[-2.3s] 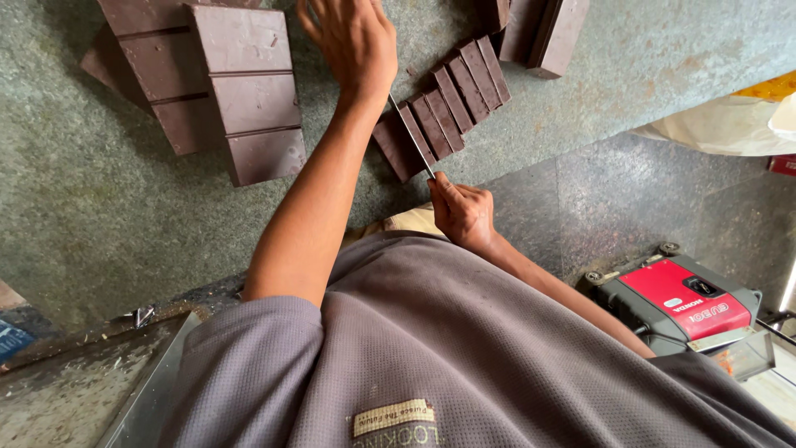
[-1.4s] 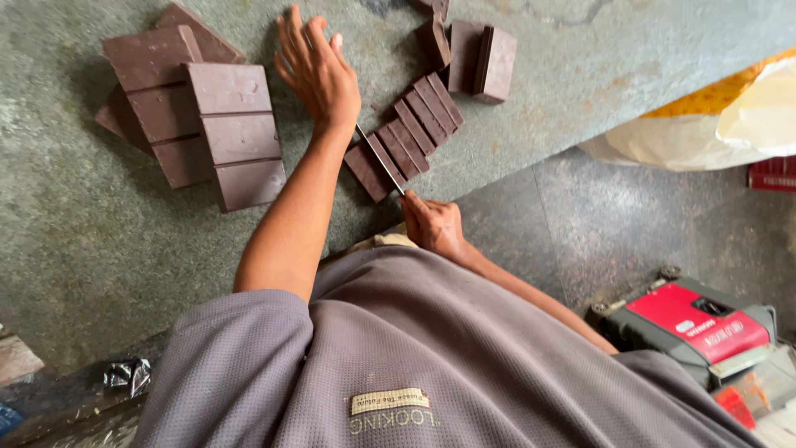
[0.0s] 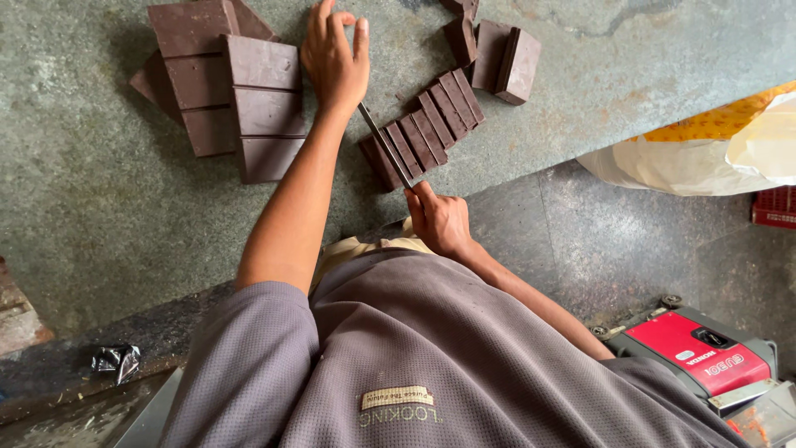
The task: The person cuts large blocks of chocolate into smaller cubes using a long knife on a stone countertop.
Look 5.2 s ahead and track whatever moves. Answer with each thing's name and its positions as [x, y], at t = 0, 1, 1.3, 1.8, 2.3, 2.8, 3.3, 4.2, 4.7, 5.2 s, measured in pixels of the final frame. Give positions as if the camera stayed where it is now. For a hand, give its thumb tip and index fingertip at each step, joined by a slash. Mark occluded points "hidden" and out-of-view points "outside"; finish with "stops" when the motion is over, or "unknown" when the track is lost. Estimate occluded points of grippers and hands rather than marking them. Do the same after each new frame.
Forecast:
long knife with green handle: [381, 141] [382, 142] [380, 142] [381, 144] [378, 145] [375, 136] [451, 110] [470, 104] [469, 106] [448, 106]
sliced chocolate block: [423, 131] [423, 131] [423, 131] [423, 131] [423, 131] [423, 131] [423, 131] [428, 141] [395, 132] [408, 122]
left hand: [362, 23]/[347, 22] [355, 32]/[349, 20] [350, 32]/[345, 16] [346, 37]/[338, 14] [341, 33]/[343, 10] [349, 29]/[345, 14] [382, 189]/[353, 157] [442, 194]/[380, 131] [380, 181]/[337, 94] [390, 152]/[357, 58]
right hand: [408, 195]/[416, 197] [409, 198]/[416, 196] [418, 203]/[416, 197] [403, 193]/[412, 196] [402, 192]/[409, 197] [400, 190]/[412, 190] [452, 160]/[459, 159] [471, 135]/[482, 131] [469, 137]/[474, 140] [455, 139]/[461, 135]

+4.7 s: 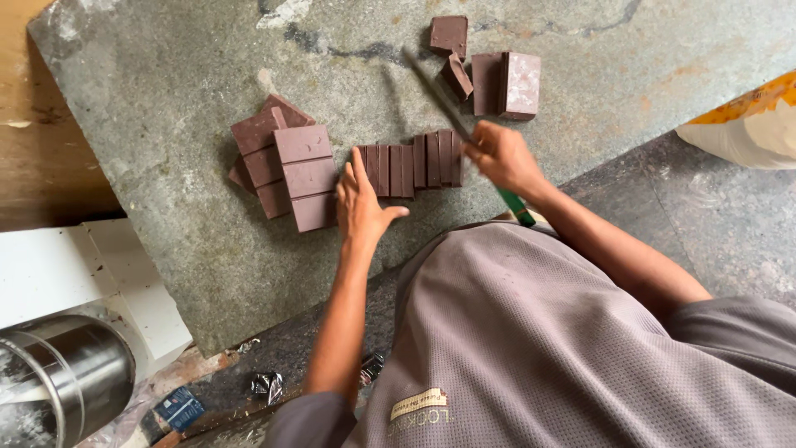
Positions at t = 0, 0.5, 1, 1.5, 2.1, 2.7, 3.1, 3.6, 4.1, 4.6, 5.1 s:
long knife with green handle: [458, 124] [440, 131] [451, 113] [430, 134] [436, 145] [428, 146] [425, 143] [431, 131] [404, 140] [415, 142] [407, 148]
sliced chocolate block: [408, 165] [414, 155] [402, 140] [395, 147] [395, 156] [390, 154] [389, 156] [384, 156] [392, 144] stops
left hand: [407, 210]/[350, 151] [410, 183]/[356, 120] [403, 196]/[345, 126] [446, 207]/[413, 198] [448, 200]/[406, 197] [430, 201]/[414, 208] [428, 201]/[411, 207] [423, 200]/[405, 207] [364, 148]/[366, 165] [353, 91]/[348, 103] [342, 91]/[334, 98]
right hand: [466, 150]/[473, 151] [453, 156]/[461, 150] [466, 143]/[475, 139] [469, 160]/[466, 144] [464, 172]/[463, 158] [466, 176]/[460, 159] [464, 176]/[460, 159] [459, 165]/[457, 148] [445, 175]/[436, 153] [447, 180]/[441, 164] [450, 201]/[446, 178]

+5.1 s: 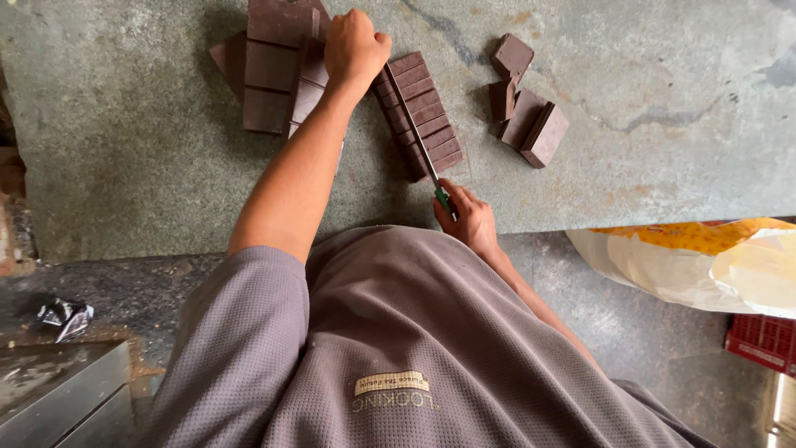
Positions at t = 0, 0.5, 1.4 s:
left hand: [378, 35]/[365, 35] [369, 34]/[357, 50] [370, 39]/[361, 56]

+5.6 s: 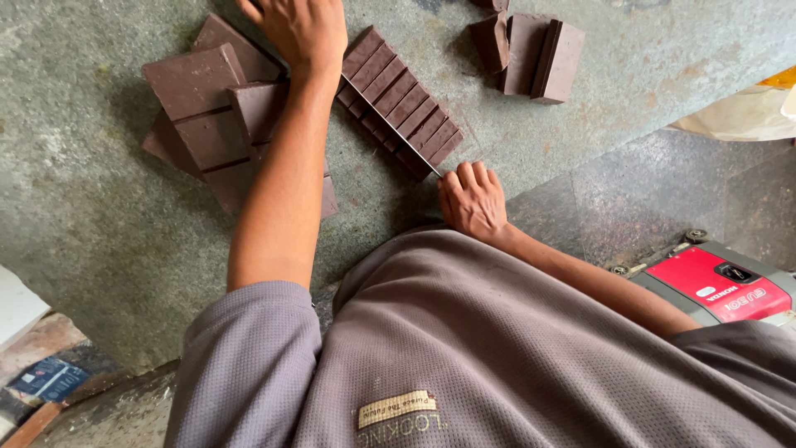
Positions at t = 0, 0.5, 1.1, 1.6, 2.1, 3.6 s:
long knife with green handle: [392, 127] [391, 126] [392, 125] [387, 125] [394, 131] [443, 112]
right hand: [439, 186]/[449, 184] [439, 186]/[447, 184] [438, 183]/[446, 179] [436, 187]/[441, 183] [441, 188]/[457, 194] [469, 167]/[482, 178]

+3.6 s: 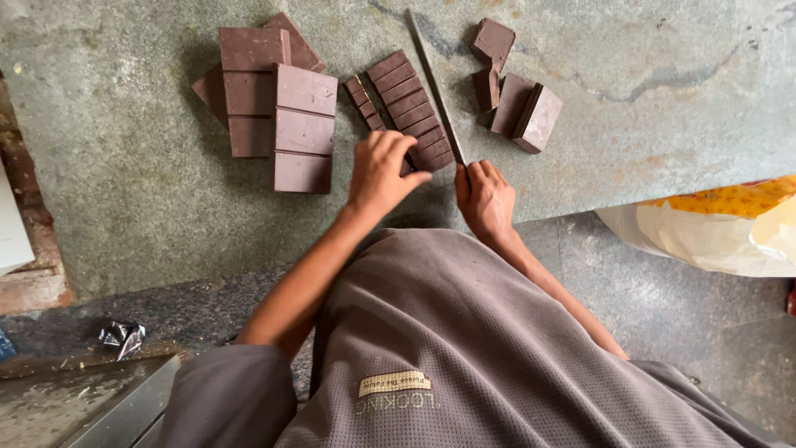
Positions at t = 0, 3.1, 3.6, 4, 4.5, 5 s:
long knife with green handle: [445, 116] [415, 112] [413, 107] stops
right hand: [458, 167]/[469, 181] [435, 165]/[446, 176] [436, 159]/[447, 171] stops

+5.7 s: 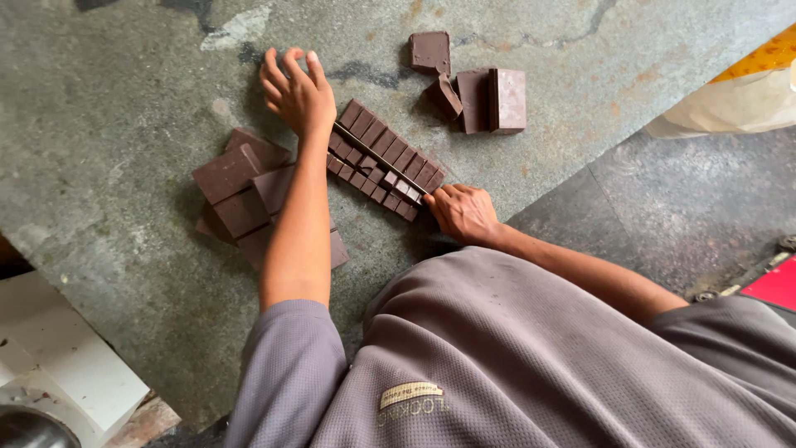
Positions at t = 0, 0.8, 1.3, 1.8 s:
long knife with green handle: [383, 162] [406, 157] stops
left hand: [310, 58]/[295, 53] [411, 169]/[378, 152] [417, 193]/[394, 167] [357, 160]/[344, 151]
right hand: [427, 200]/[444, 205] [443, 203]/[448, 211] [445, 201]/[451, 214] [447, 200]/[462, 205]

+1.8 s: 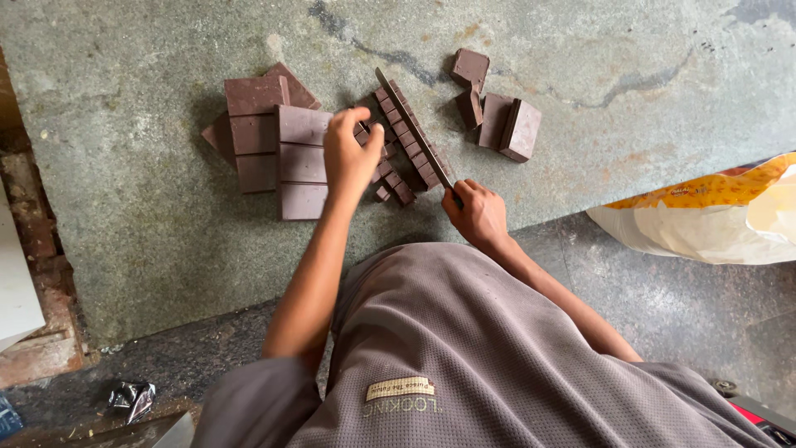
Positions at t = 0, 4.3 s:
long knife with green handle: [425, 144] [411, 133]
right hand: [448, 193]/[459, 202] [435, 187]/[437, 171]

